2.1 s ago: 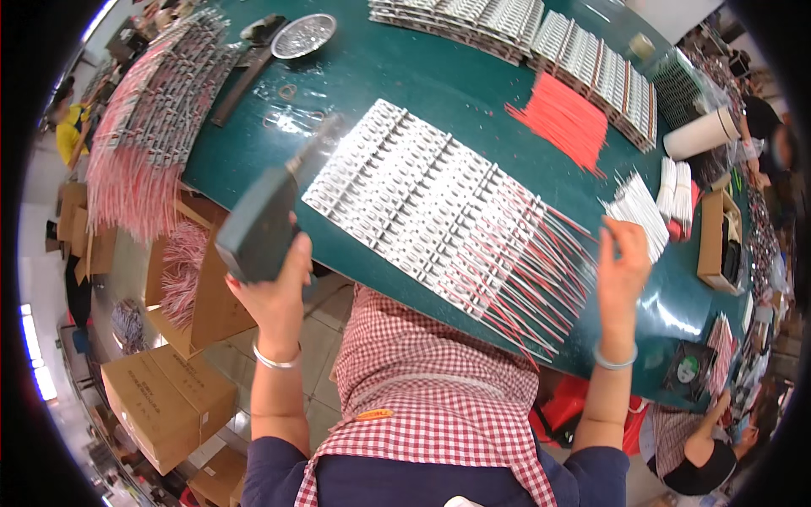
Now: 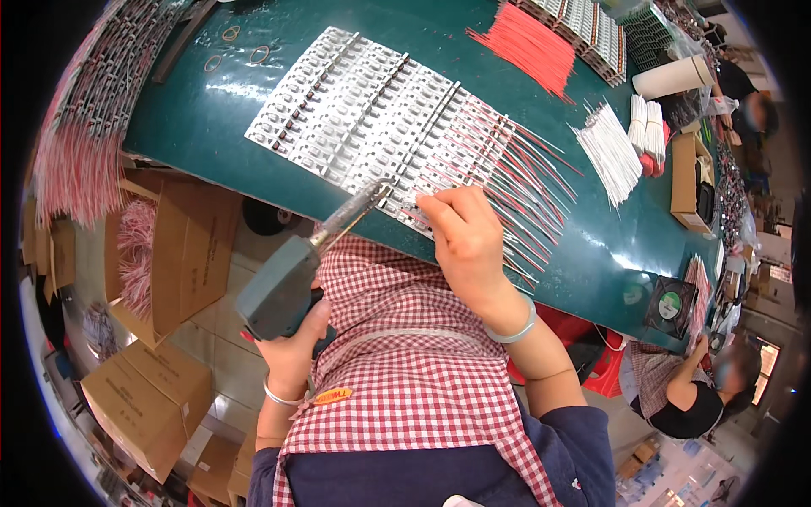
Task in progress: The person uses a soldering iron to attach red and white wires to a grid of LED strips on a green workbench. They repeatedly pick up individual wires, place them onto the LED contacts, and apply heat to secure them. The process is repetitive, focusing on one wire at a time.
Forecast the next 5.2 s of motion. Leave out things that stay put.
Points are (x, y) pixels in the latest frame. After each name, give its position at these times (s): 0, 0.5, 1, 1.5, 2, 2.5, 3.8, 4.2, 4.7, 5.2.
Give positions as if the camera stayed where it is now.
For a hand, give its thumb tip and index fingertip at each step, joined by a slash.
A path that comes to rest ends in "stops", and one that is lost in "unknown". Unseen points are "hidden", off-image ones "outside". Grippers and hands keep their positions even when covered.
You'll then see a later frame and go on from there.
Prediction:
dark green soldering gun: (284, 284) (328, 292) (327, 299) (319, 307) (330, 307) (324, 314) (318, 318) (323, 318) (308, 326) (248, 263)
white wire: (413, 204) (412, 198) (411, 199) (410, 204) (407, 209) (407, 208) (407, 213) (402, 219) stops
left hand: (323, 305)/(300, 273) (348, 306)/(337, 291) (346, 306)/(336, 297) (342, 315)/(331, 299) (344, 315)/(336, 304) (342, 315)/(333, 308) (340, 323)/(330, 308) (341, 323)/(332, 312) (332, 327)/(321, 316) (267, 307)/(279, 263)
right hand: (436, 217)/(424, 199) (433, 219)/(424, 199) (431, 219)/(423, 201) (429, 222)/(423, 202) (425, 227)/(419, 205) (424, 228)/(419, 207) (423, 232)/(418, 211) (420, 240)/(412, 217) (420, 242)/(412, 219) (415, 236)/(409, 221)

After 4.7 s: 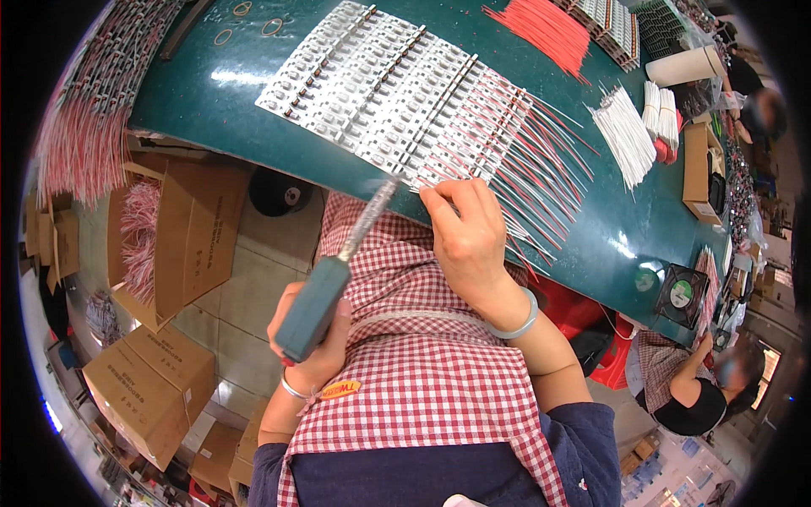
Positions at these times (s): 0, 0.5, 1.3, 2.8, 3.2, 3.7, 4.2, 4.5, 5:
dark green soldering gun: (316, 302) (254, 231) (212, 178) (240, 108) (240, 103) (324, 99) (355, 97) stops
small bunch of red wires: hidden hidden hidden (496, 22) (503, 26) (444, 60) stops
left hand: (341, 304)/(329, 291) (273, 278)/(288, 233) (222, 216)/(247, 182) (251, 151)/(277, 122) (258, 146)/(275, 111) (348, 129)/(335, 106) (378, 119)/(364, 104) stops
right hand: (437, 214)/(429, 189) (431, 207)/(426, 191) (593, 117)/(597, 108) (525, 62)/(518, 59) (526, 77)/(515, 68) (460, 71)/(453, 55) (460, 77)/(452, 56) stops

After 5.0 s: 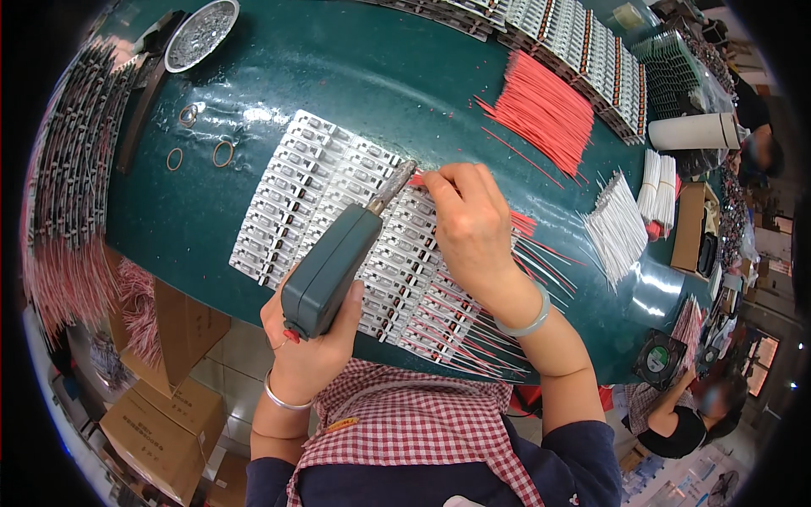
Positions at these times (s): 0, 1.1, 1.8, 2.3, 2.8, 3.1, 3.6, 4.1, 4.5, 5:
dark green soldering gun: (335, 262) (329, 276) (308, 291) (319, 292) (321, 292) (313, 295) (298, 300) (311, 303) (317, 304) (302, 307)
small bunch of red wires: (419, 180) (413, 192) (413, 196) (407, 203) (406, 202) (406, 203) (409, 204) (402, 213) stops
left hand: (355, 287)/(342, 267) (349, 301)/(334, 281) (337, 314)/(324, 297) (340, 316)/(321, 292) (342, 314)/(327, 295) (338, 315)/(321, 296) (330, 321)/(312, 301) (334, 323)/(319, 305) (337, 323)/(322, 308) (329, 329)/(314, 310)
right hand: (439, 200)/(433, 176) (437, 212)/(426, 186) (434, 217)/(426, 190) (430, 224)/(420, 197) (425, 222)/(419, 197) (418, 218)/(418, 201) (430, 226)/(422, 201) (425, 237)/(416, 208) (422, 235)/(413, 207) (417, 229)/(412, 209)

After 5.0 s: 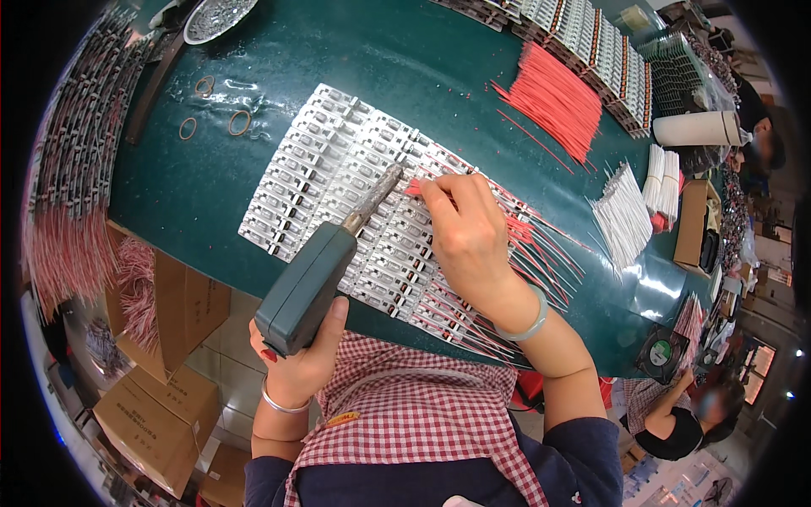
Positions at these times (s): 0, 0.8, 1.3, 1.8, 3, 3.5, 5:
dark green soldering gun: (312, 280) (313, 289) (318, 290) (320, 290) (318, 301) (308, 304) (315, 311)
small bunch of red wires: (416, 188) (409, 198) (408, 200) (407, 201) (401, 212) (401, 211) (396, 222)
left hand: (339, 304)/(324, 284) (340, 311)/(323, 287) (342, 310)/(325, 289) (342, 311)/(327, 292) (339, 320)/(323, 303) (333, 322)/(317, 303) (333, 330)/(320, 312)
right hand: (432, 205)/(428, 184) (431, 220)/(425, 193) (428, 218)/(424, 197) (427, 220)/(423, 196) (426, 232)/(417, 205) (424, 231)/(417, 208) (421, 242)/(411, 216)

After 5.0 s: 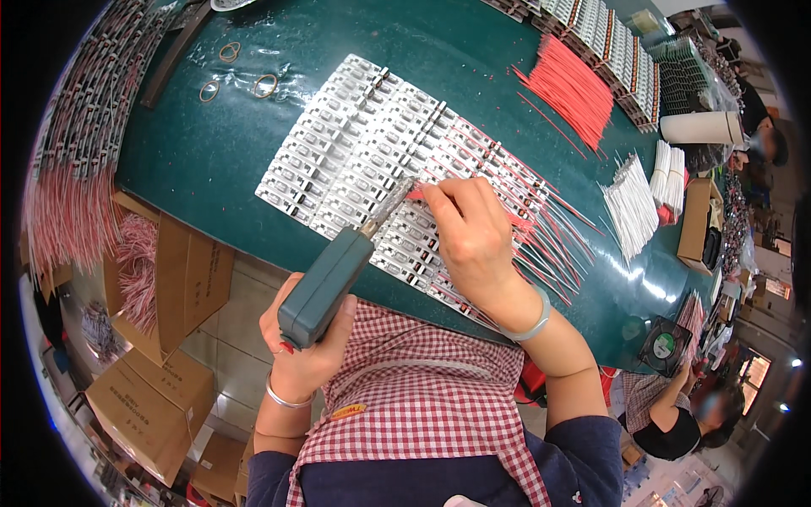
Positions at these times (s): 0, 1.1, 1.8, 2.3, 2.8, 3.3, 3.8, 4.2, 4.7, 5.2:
dark green soldering gun: (329, 280) (327, 291) (306, 300) (317, 301) (320, 301) (304, 306) (312, 308) (318, 309) (300, 313) (316, 308)
small bunch of red wires: (417, 193) (413, 204) (413, 204) (406, 214) (405, 214) (407, 218) (399, 221) stops
left hand: (347, 301)/(335, 281) (343, 310)/(330, 292) (334, 318)/(318, 296) (338, 320)/(324, 301) (339, 319)/(325, 303) (332, 324)/(317, 304) (334, 326)/(319, 308) (336, 327)/(321, 312) (327, 331)/(311, 312) (336, 326)/(322, 311)
right hand: (441, 214)/(433, 187) (434, 222)/(429, 198) (434, 222)/(429, 198) (429, 232)/(423, 207) (428, 234)/(421, 206) (430, 237)/(423, 212) (422, 239)/(415, 215) stops

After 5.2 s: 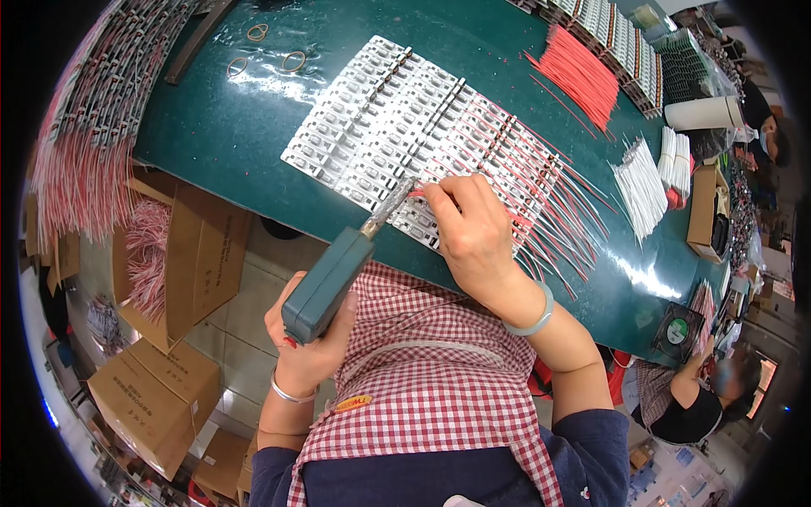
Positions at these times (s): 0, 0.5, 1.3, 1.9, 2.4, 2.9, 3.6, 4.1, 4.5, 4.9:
dark green soldering gun: (332, 278) (310, 286) (329, 288) (314, 293) (315, 299) (323, 297) (306, 308) (316, 310) (318, 312) (299, 313)
small bunch of red wires: (417, 193) (417, 192) (414, 201) (414, 201) (409, 210) stops
left hand: (352, 298)/(338, 280) (338, 306)/(322, 283) (348, 307)/(334, 290) (341, 315)/(324, 293) (341, 316)/(323, 298) (342, 316)/(327, 301) (332, 322)/(316, 304) (338, 325)/(323, 308) (339, 326)/(326, 312) (322, 326)/(306, 303)
right hand: (439, 213)/(434, 189) (439, 203)/(432, 187) (438, 220)/(429, 199) (436, 220)/(429, 198) (432, 229)/(424, 206) (432, 231)/(424, 208) (430, 232)/(421, 216) stops

